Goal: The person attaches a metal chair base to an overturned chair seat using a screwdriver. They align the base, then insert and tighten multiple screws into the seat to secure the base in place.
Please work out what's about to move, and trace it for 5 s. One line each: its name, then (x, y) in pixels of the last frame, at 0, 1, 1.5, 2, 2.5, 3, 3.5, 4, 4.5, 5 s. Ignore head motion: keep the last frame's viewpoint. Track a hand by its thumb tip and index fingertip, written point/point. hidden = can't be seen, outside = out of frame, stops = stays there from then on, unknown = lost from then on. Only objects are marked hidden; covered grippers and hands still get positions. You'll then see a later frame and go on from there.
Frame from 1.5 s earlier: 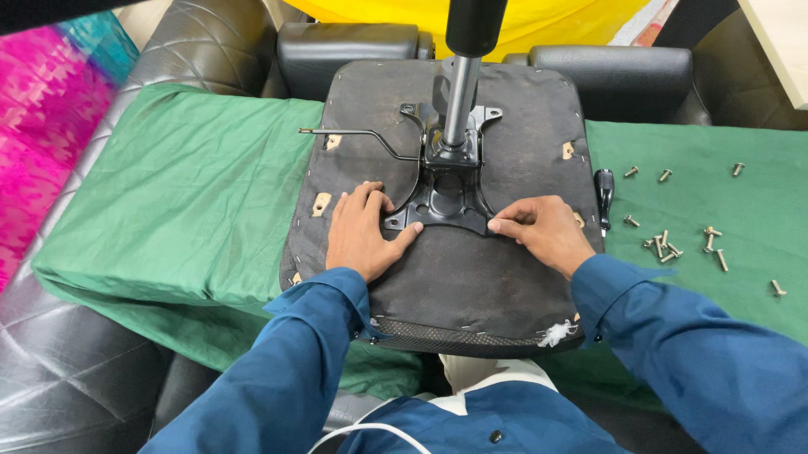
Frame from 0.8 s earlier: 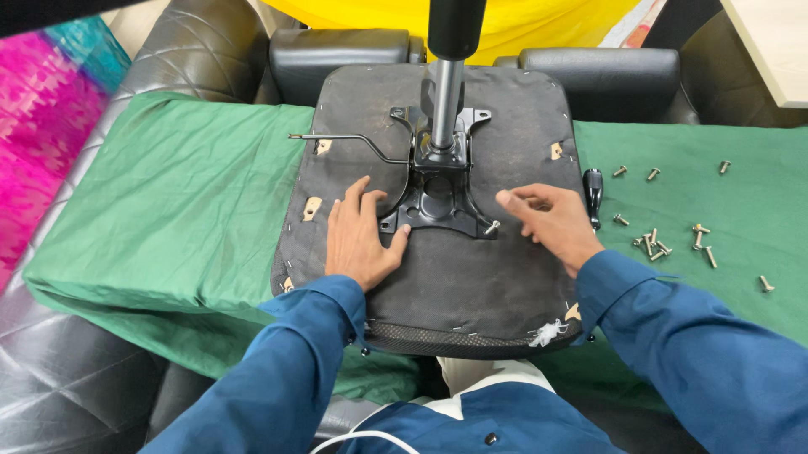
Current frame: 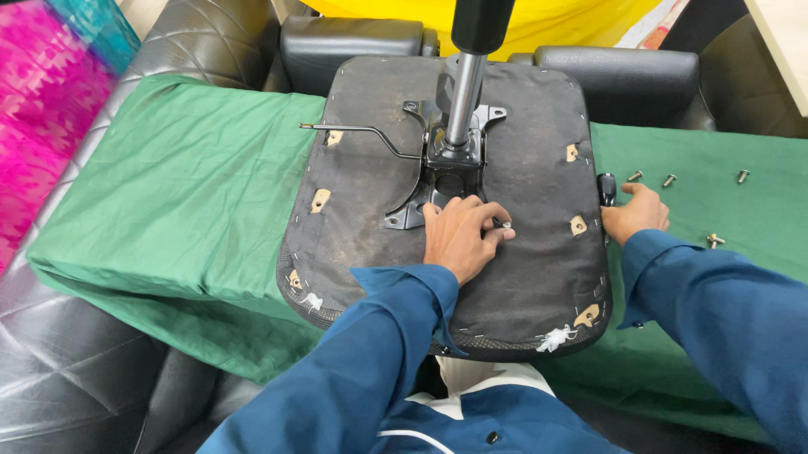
black-handled screwdriver: (607, 198) (576, 174) (589, 175) (576, 180) (568, 175) (561, 171) (567, 173) (576, 170) (562, 173) (566, 172)
right hand: (599, 209)/(628, 187) (561, 176)/(620, 99) (581, 147)/(637, 117) (564, 154)/(613, 121) (557, 151)/(602, 105) (544, 163)/(571, 92) (557, 166)/(586, 96) (581, 161)/(604, 90) (570, 160)/(579, 101) (572, 149)/(589, 94)

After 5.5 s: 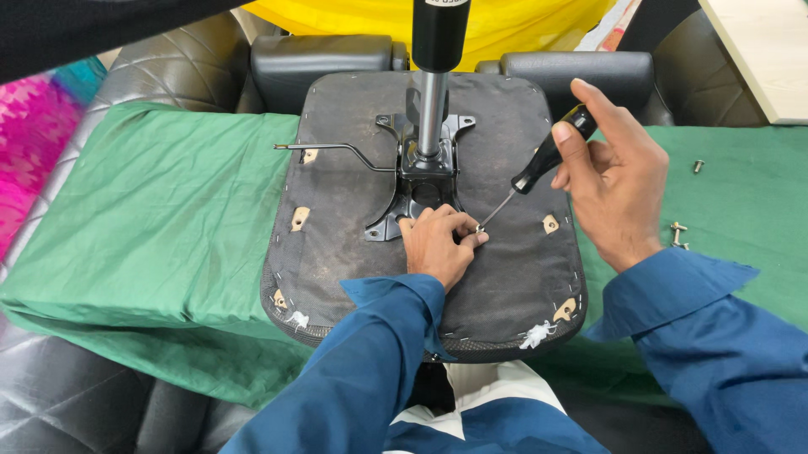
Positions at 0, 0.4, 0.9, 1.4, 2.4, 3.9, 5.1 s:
black-handled screwdriver: (537, 168) (531, 168) (512, 180) (514, 180) (506, 189) (510, 177) (510, 186)
silver screw: (480, 230) (479, 230) (481, 233) (479, 233) (463, 244) (470, 235) (467, 238)
left hand: (486, 236)/(477, 235) (487, 236)/(477, 235) (487, 239)/(478, 234) (486, 239)/(478, 233) (395, 239)/(374, 212) (405, 246)/(369, 209) (403, 247)/(368, 209)
right hand: (559, 132)/(573, 86) (542, 139)/(557, 95) (513, 160)/(518, 122) (515, 153)/(516, 116) (505, 150)/(510, 121) (516, 156)/(520, 125) (509, 161)/(511, 130)

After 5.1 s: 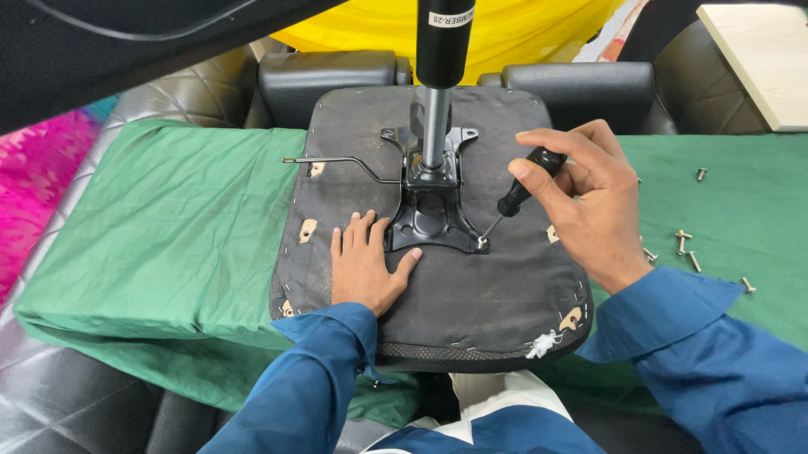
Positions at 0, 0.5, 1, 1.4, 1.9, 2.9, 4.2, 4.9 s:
right hand: (520, 167)/(520, 138) (526, 167)/(521, 128) (531, 169)/(525, 126) (533, 160)/(526, 116) (545, 159)/(533, 121) (521, 154)/(518, 132) (545, 165)/(541, 123) (530, 163)/(532, 127)

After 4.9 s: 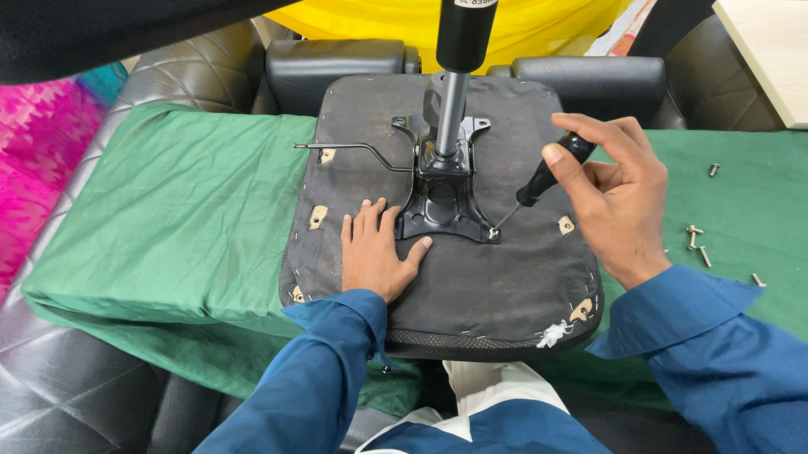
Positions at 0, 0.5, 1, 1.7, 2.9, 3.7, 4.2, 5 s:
right hand: (552, 149)/(555, 113) (548, 155)/(551, 123) (553, 148)/(550, 123) (552, 145)/(549, 119) (565, 152)/(554, 115) (561, 163)/(557, 109) (564, 161)/(558, 114) (560, 155)/(558, 112)

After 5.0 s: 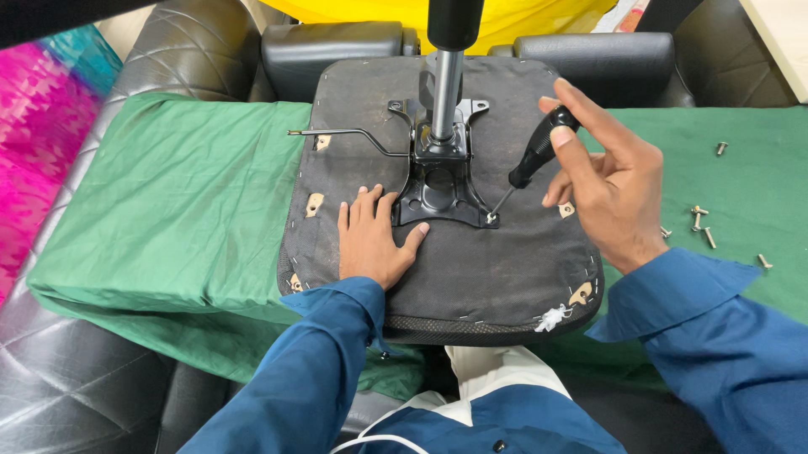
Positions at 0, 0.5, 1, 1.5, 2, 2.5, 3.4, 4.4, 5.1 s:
right hand: (560, 138)/(558, 92) (570, 137)/(558, 84) (547, 135)/(547, 95) (526, 140)/(534, 106) (542, 137)/(540, 103) (564, 133)/(563, 79) (532, 145)/(535, 110) (571, 130)/(563, 77) (562, 134)/(552, 81)

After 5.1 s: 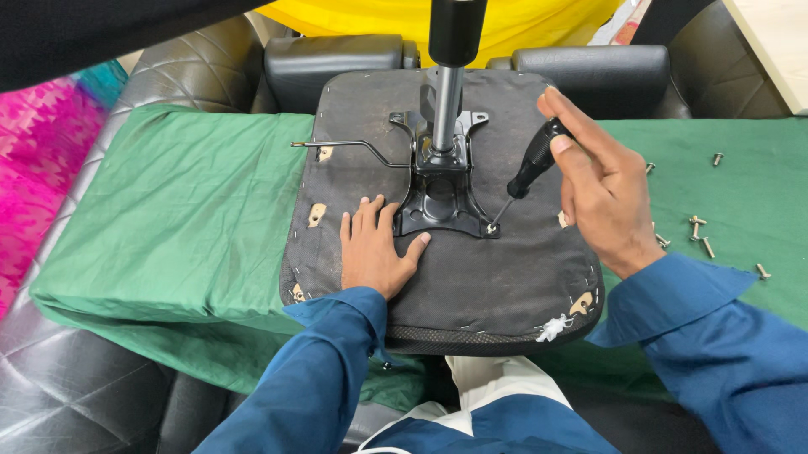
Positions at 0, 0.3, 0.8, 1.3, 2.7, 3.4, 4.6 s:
right hand: (560, 147)/(550, 97) (532, 150)/(530, 120) (543, 152)/(537, 111) (557, 150)/(534, 114) (553, 151)/(545, 108) (548, 150)/(540, 120) (557, 146)/(548, 105)

